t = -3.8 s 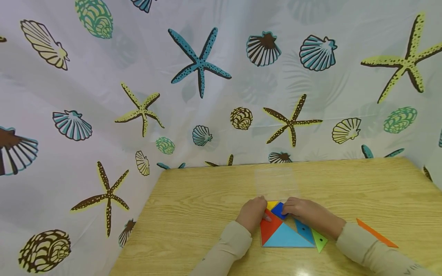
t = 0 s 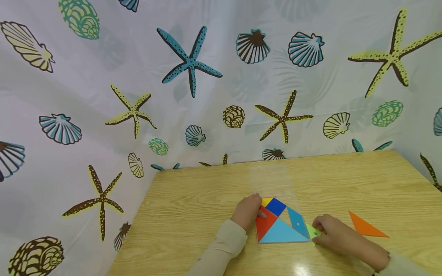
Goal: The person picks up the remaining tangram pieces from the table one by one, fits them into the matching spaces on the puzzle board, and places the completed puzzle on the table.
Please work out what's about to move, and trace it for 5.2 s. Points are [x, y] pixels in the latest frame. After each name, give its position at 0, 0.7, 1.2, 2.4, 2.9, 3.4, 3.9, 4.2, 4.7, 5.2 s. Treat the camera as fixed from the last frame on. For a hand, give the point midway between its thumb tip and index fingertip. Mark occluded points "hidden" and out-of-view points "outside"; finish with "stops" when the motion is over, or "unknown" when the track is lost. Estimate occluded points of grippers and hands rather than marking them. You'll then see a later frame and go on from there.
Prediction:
small green tangram triangle: [314, 233] [317, 238] [320, 237] [324, 226] [320, 225] [303, 218] [293, 215] [289, 214] [286, 215] [286, 215]
right hand: [308, 229] [311, 233] [315, 234] [318, 222] [315, 216] [303, 208] [293, 205] [290, 204] [285, 205] [284, 203]

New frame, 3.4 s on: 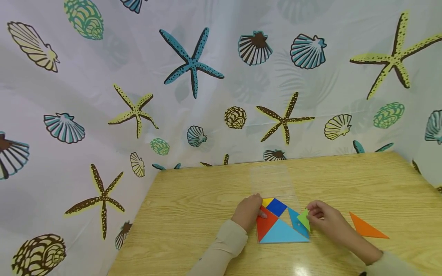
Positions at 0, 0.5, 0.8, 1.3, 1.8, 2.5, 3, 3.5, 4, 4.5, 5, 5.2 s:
small green tangram triangle: [304, 219] [294, 216] [290, 215] [286, 216] stops
right hand: [303, 209] [293, 206] [290, 205] [285, 206] [285, 204] [285, 208] [283, 209] [284, 212] [284, 212] [303, 213] [333, 215] [340, 216]

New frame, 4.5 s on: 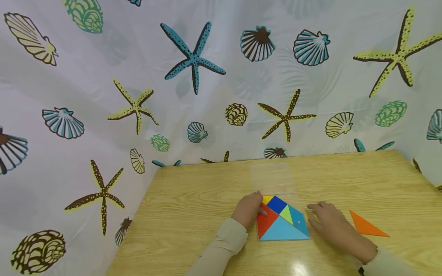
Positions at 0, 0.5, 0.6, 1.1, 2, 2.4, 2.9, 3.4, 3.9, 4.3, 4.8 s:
orange tangram triangle: [365, 226] [365, 226] [365, 226] [365, 224] [363, 224] [357, 221] [351, 215] [335, 208] [316, 204] [306, 203] [302, 204]
right hand: [304, 211] [334, 214] [340, 215] [353, 220] [353, 219] [345, 213] [340, 208] [329, 200] [312, 195] [305, 198] [301, 199]

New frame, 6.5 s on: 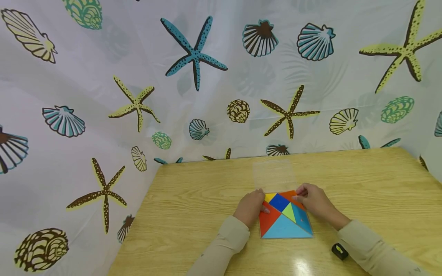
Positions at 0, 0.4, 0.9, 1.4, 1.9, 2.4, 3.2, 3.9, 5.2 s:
left hand: [266, 201] [266, 201] [266, 200] [266, 199] [265, 198] [266, 202] [270, 203] [278, 214] [281, 210]
right hand: [293, 193] [294, 193] [296, 194] [295, 196] [297, 201] [298, 199] [279, 205] [283, 218] [285, 213]

